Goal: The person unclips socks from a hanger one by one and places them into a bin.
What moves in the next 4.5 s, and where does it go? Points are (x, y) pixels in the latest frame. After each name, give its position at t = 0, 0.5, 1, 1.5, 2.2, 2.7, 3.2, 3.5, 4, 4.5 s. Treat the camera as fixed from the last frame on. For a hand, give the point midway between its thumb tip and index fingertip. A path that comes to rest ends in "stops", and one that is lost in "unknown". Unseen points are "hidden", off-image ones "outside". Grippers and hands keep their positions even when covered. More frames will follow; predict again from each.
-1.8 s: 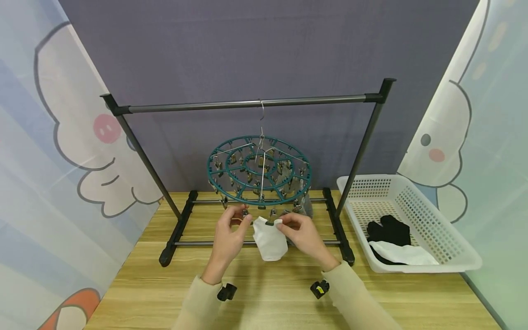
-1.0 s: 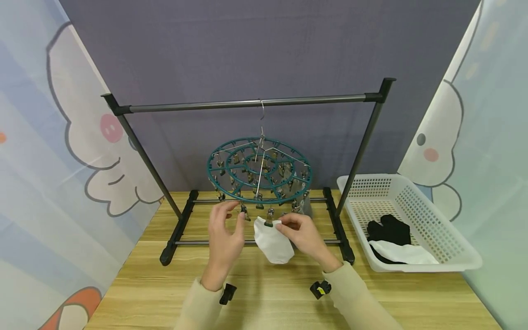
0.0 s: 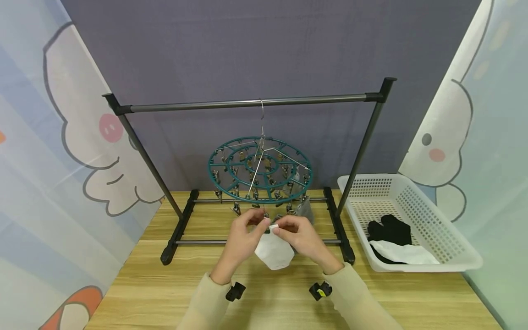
white sock: (274, 251) (273, 253) (272, 255) (282, 257) (308, 244) (334, 231) (360, 220) (381, 216) (393, 230) (401, 239)
left hand: (268, 219) (267, 222) (267, 221) (266, 220) (262, 218) (257, 216) (252, 215) stops
right hand: (272, 233) (270, 235) (269, 241) (280, 244) (312, 231) (343, 216) (376, 204) (400, 203) (414, 216) (432, 226)

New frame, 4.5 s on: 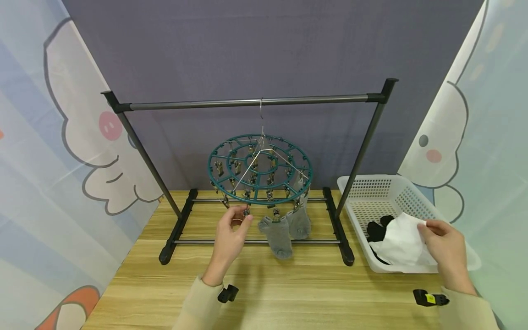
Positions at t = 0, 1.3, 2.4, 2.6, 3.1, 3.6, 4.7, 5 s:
white sock: (401, 239) (385, 248) stops
gray sock: (278, 237) (278, 237) (278, 237) (278, 237) (279, 240) (279, 242) (280, 253) (279, 254)
left hand: (249, 214) (247, 214) (249, 215) (249, 215) (250, 215) (247, 214) (260, 221) (269, 221)
right hand: (432, 227) (368, 210) (298, 227) (291, 230) (283, 230) (280, 230) (277, 235) (276, 237)

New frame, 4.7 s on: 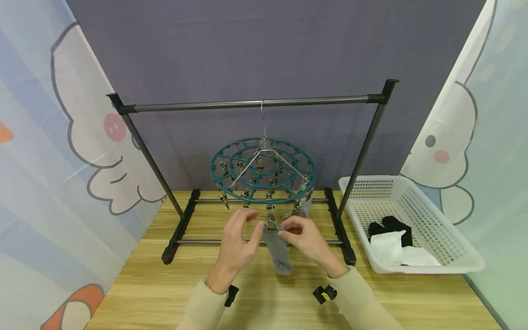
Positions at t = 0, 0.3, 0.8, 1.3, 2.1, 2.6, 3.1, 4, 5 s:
gray sock: (279, 250) (278, 252) (278, 254) (276, 255) (278, 259) (289, 252) (302, 240) (348, 217) (387, 233)
left hand: (261, 221) (270, 221) (273, 220) (272, 223) (268, 221) (266, 220) (264, 219) (259, 217) (257, 217)
right hand: (278, 235) (277, 237) (277, 239) (275, 239) (277, 245) (291, 240) (309, 228) (367, 204) (404, 219)

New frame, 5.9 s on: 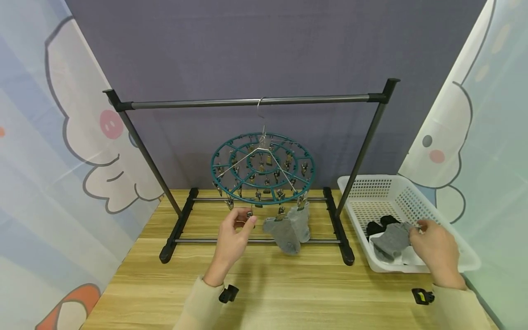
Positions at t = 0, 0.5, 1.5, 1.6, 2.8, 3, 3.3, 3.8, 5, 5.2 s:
gray sock: (284, 236) (284, 236) (284, 236) (284, 236) (282, 238) (280, 241) (280, 245) (282, 249) (284, 255) (285, 255)
left hand: (253, 216) (252, 216) (252, 216) (252, 217) (252, 216) (251, 216) (249, 213) (244, 212) (271, 219) (271, 221)
right hand: (425, 230) (392, 216) (326, 209) (322, 210) (282, 226) (281, 227) (279, 229) (278, 230) (273, 236) (273, 236)

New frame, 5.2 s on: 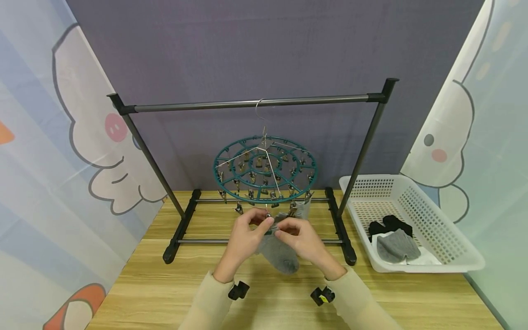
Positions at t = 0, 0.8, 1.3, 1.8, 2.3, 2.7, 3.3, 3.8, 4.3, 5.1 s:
gray sock: (279, 253) (279, 257) (283, 257) (295, 252) (309, 242) (322, 229) (350, 215) (379, 211) (391, 221) (400, 237)
left hand: (271, 221) (269, 220) (267, 217) (261, 216) (258, 216) (256, 215) stops
right hand: (274, 236) (272, 239) (280, 243) (295, 238) (315, 226) (332, 212) (366, 197) (397, 192) (408, 202) (421, 220)

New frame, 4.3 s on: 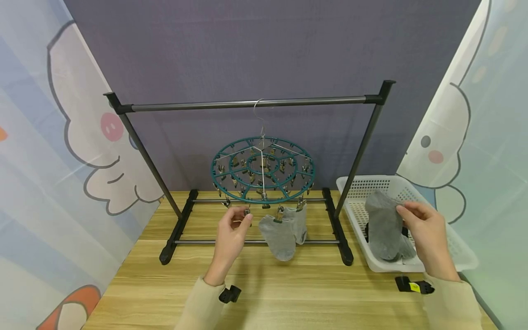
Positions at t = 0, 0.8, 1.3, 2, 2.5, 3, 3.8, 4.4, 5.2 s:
gray sock: (384, 225) (392, 242) stops
gray sock: (279, 237) (279, 237) (279, 237) (279, 237) (279, 237) (279, 236) (277, 242) (276, 247) (279, 253)
left hand: (248, 214) (248, 214) (248, 215) (247, 215) (248, 216) (248, 216) (248, 216) (245, 213) (271, 219)
right hand: (404, 207) (416, 225) (383, 211) (326, 216) (302, 221) (288, 225) (279, 231) (278, 235) (277, 239)

